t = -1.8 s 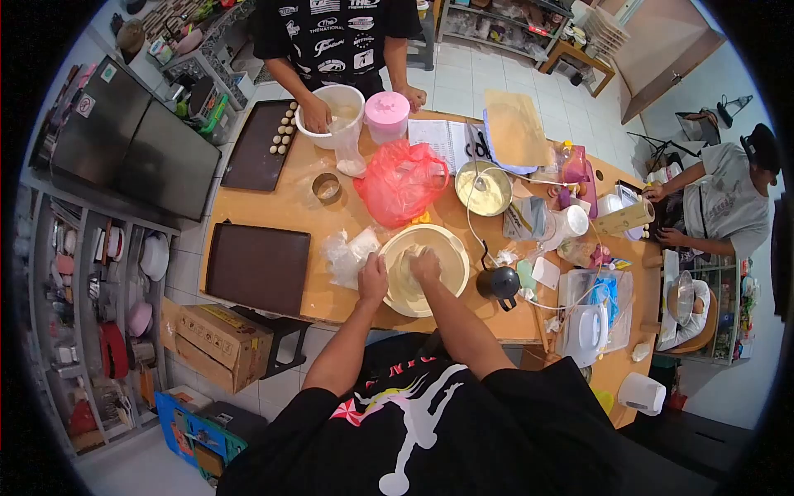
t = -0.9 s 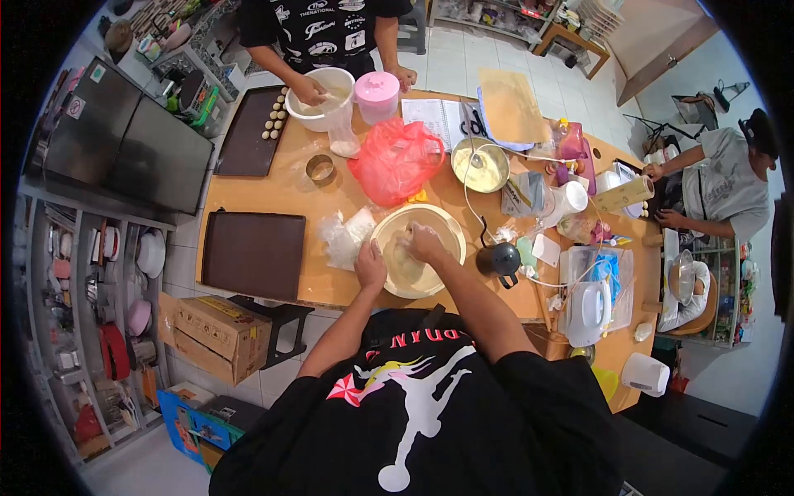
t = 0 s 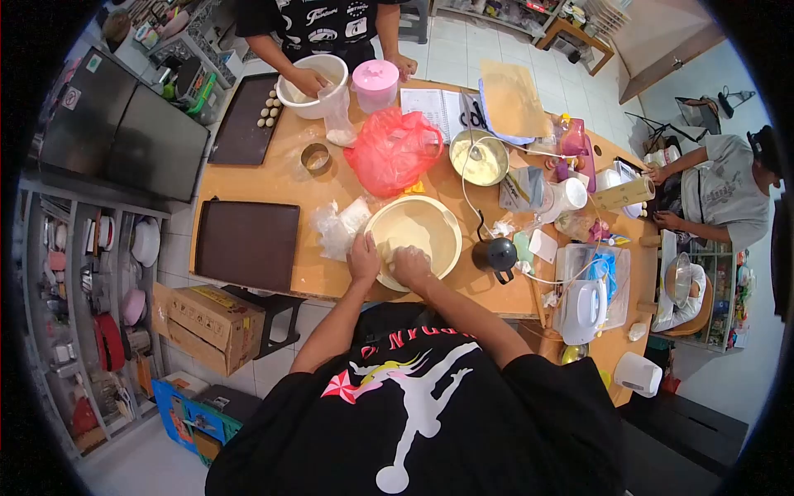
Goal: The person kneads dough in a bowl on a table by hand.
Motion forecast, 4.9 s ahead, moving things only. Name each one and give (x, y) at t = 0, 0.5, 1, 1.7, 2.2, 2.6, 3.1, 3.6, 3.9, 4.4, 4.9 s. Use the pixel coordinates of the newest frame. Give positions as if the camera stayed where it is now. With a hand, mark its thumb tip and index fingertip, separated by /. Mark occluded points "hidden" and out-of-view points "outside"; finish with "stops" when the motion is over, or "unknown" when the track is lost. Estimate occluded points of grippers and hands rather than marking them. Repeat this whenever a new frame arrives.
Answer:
pale dough lump: (398, 260) (408, 239) (408, 243) (412, 265) (409, 237) (413, 240) (407, 243) (416, 252) (406, 270) (410, 247) (415, 231)
right hand: (395, 263)/(401, 262) (417, 242)/(410, 245) (403, 225)/(408, 226) (404, 275)/(406, 263) (396, 229)/(408, 229) (417, 244)/(426, 234) (392, 251)/(398, 236) (399, 250)/(409, 246) (395, 280)/(397, 266) (397, 239)/(404, 242) (403, 218)/(412, 218)

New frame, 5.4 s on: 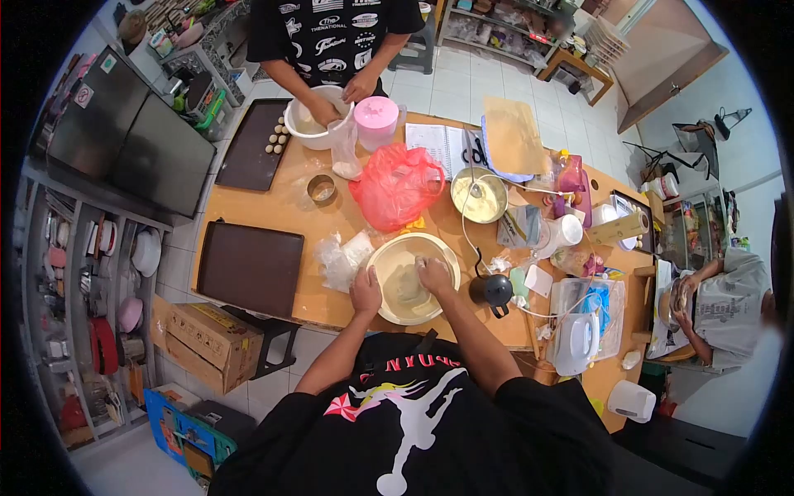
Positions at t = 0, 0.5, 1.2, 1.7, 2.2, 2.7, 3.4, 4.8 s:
pale dough lump: (413, 280) (408, 297) (409, 276) (411, 284) (401, 303) (407, 288) (411, 276) (411, 278)
right hand: (418, 258)/(421, 266) (398, 300)/(403, 296) (397, 262)/(404, 265) (410, 259)/(410, 267) (398, 315)/(402, 290) (393, 284)/(403, 277) (411, 254)/(414, 260) (394, 271)/(402, 274)

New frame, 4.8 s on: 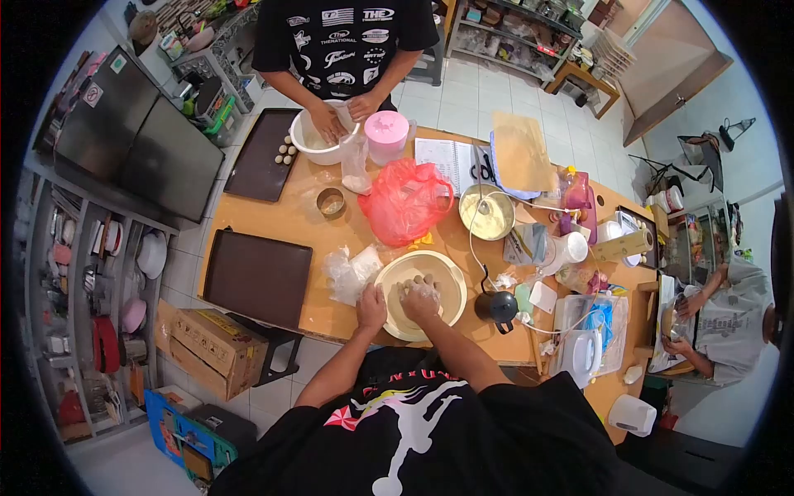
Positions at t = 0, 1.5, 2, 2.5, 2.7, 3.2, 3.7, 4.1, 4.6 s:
pale dough lump: (418, 294) (408, 300) (420, 291) (426, 299) (424, 306) (414, 299) (412, 282) (418, 299) (421, 310)
right hand: (401, 287)/(409, 289) (394, 295)/(406, 289) (413, 275)/(420, 281) (415, 302)/(420, 291) (413, 312)/(414, 299) (399, 294)/(406, 292) (395, 278)/(410, 265) (417, 269)/(415, 278) (410, 302)/(416, 301)

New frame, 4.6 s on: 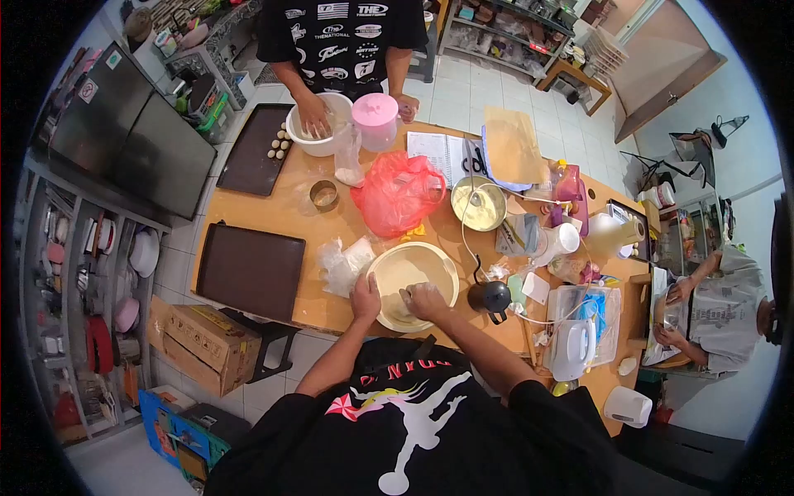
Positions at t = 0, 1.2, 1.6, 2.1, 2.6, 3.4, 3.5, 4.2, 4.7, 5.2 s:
pale dough lump: (414, 300) (403, 297) (397, 297) (400, 287) (397, 289) (397, 309) (396, 309) (405, 289) (397, 287) (408, 314)
right hand: (404, 292)/(410, 291) (417, 292)/(423, 296) (405, 307)/(409, 302) (389, 287)/(402, 285) (412, 274)/(406, 279) (407, 318)/(407, 314) (401, 314)/(403, 310) (396, 297)/(398, 300) (392, 278)/(393, 276) (420, 321)/(416, 314)

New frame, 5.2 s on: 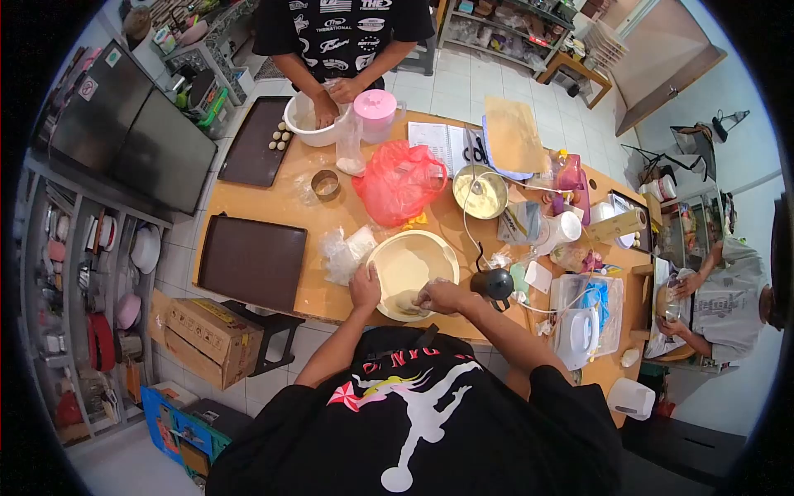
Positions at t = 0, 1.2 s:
pale dough lump: (411, 301) (414, 271)
right hand: (423, 308)/(418, 302) (410, 280)/(421, 249)

